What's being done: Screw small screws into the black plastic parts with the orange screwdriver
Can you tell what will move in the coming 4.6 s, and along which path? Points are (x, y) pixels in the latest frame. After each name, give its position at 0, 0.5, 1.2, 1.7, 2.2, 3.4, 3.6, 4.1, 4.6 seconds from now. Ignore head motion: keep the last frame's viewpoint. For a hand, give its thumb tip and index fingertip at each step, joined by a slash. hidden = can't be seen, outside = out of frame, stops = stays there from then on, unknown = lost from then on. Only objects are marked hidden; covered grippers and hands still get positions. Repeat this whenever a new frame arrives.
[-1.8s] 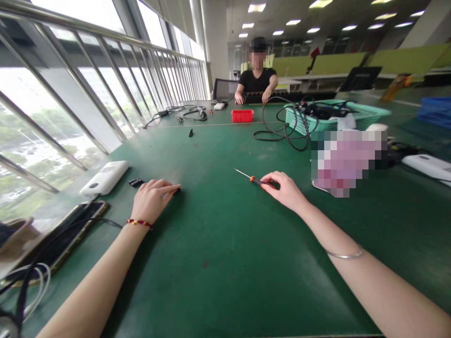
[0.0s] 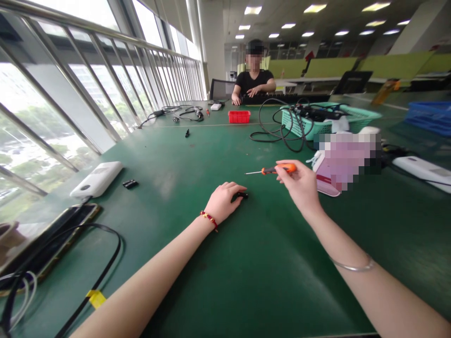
orange and black screwdriver: (273, 171) (272, 181) (271, 182) (271, 182) (271, 181) (272, 188) (273, 190) stops
right hand: (277, 169)/(277, 166) (276, 173)/(278, 176) (274, 174)/(277, 177) (272, 181)/(277, 170) (268, 183)/(275, 167) (266, 185)/(271, 178) (263, 185)/(270, 174) stops

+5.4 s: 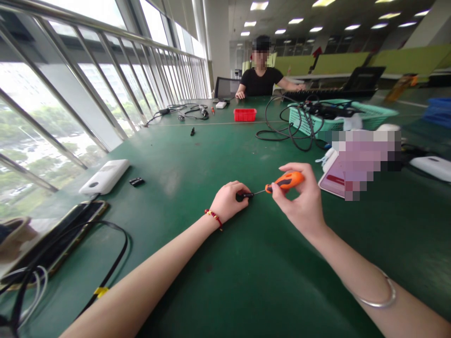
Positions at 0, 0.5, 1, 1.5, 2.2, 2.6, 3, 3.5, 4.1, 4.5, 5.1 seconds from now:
orange and black screwdriver: (279, 185) (281, 188) (283, 186) (280, 187) (281, 190) (279, 190) (278, 190) (277, 195) stops
right hand: (272, 186)/(281, 173) (273, 186)/(278, 178) (275, 182)/(281, 173) (273, 183)/(278, 176) (276, 184)/(280, 190) (274, 184)/(279, 191) (271, 185)/(278, 183) (268, 189)/(273, 178) (269, 191)/(276, 192) (265, 191)/(272, 185) (268, 188)/(274, 176)

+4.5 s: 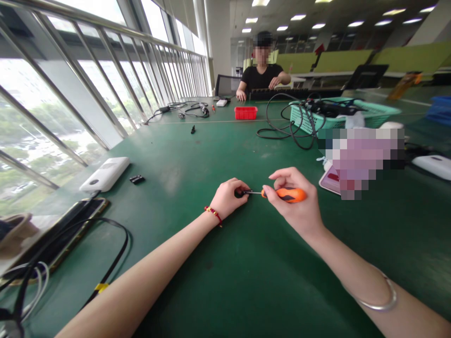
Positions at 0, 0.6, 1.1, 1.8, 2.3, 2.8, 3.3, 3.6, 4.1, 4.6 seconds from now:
orange and black screwdriver: (278, 193) (279, 193) (278, 194) (277, 191) (276, 190) (289, 185) (266, 179) (260, 184) stops
right hand: (266, 189)/(273, 183) (269, 186)/(275, 174) (267, 188)/(275, 175) (267, 188)/(271, 177) (268, 189)/(274, 180) (290, 179)/(292, 181) (269, 185)/(263, 180) (260, 194)/(256, 188) (258, 193)/(254, 192) (258, 193)/(255, 192)

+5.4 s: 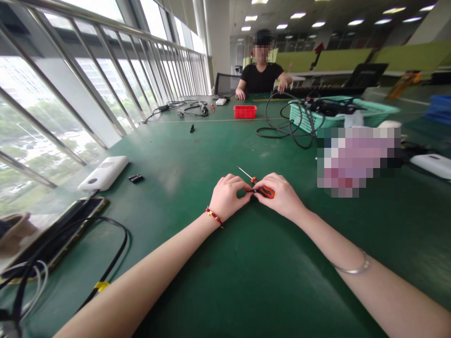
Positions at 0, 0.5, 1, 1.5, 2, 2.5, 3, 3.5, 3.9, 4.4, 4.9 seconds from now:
orange and black screwdriver: (256, 182) (256, 182) (256, 182) (256, 182) (256, 182) (256, 182) (256, 182) (256, 182) (256, 182) (256, 182) (265, 176)
small black plastic part: (249, 191) (249, 191) (249, 193) (251, 195) (236, 191) (159, 195) (159, 195) (161, 194) (161, 194) (216, 196) (244, 195)
left hand: (251, 193)/(250, 193) (251, 193)/(251, 190) (248, 193)/(248, 192) (251, 197)/(252, 197) (233, 194)/(235, 194) (159, 198)/(157, 198) (158, 195)/(154, 194) (159, 196)/(155, 196) (160, 196)/(156, 192) (221, 198)/(223, 198) (246, 198)/(249, 193)
right hand: (257, 193)/(255, 192) (257, 191)/(255, 191) (256, 194)/(254, 190) (262, 187)/(260, 184) (264, 182)/(263, 185) (264, 184)/(263, 184) (265, 184)/(263, 185) (265, 185)/(263, 184) (265, 184)/(263, 184) (263, 191)/(263, 184) (270, 180)/(267, 175)

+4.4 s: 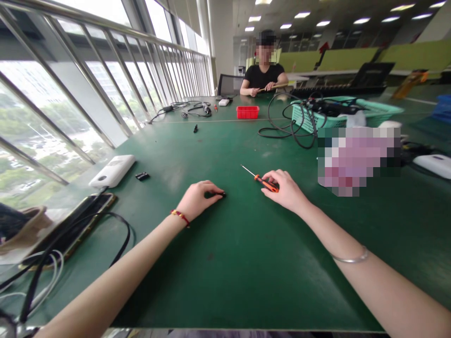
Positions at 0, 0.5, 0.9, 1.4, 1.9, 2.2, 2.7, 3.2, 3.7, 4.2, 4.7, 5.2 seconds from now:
orange and black screwdriver: (261, 181) (265, 174) (282, 174) (279, 178) (280, 178) (279, 179) (281, 180) (280, 184) (281, 184) (281, 188) (277, 180) (273, 178)
small black plastic part: (218, 193) (245, 193) stops
left hand: (223, 196)/(225, 195) (247, 196)/(250, 191) stops
right hand: (264, 190)/(264, 182) (270, 178)/(268, 174) (286, 168)/(286, 168) (282, 171)/(283, 172) (283, 170)/(284, 171) (282, 170)/(283, 173) (277, 175)/(283, 170) (276, 176)/(279, 173) (276, 178)/(281, 169) (271, 179)/(280, 164) (272, 181)/(281, 162) (271, 182)/(278, 164)

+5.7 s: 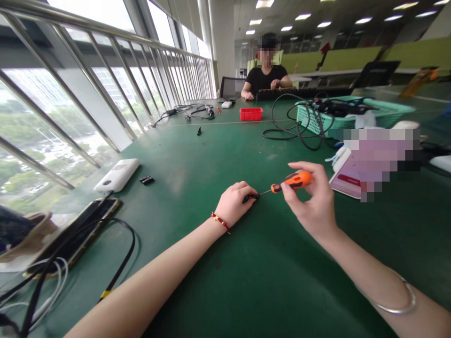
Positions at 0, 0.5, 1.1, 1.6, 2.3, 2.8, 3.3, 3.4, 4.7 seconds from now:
orange and black screwdriver: (285, 185) (286, 188) (291, 188) (291, 188) (289, 191) (290, 190) (290, 190) (290, 190) (290, 198)
right hand: (281, 185)/(289, 169) (278, 186)/(287, 169) (285, 181)/(294, 181) (284, 182)/(294, 187) (283, 184)/(292, 189) (284, 184)/(293, 188) (284, 184)/(292, 189) (284, 184)/(292, 189) (276, 192)/(285, 183)

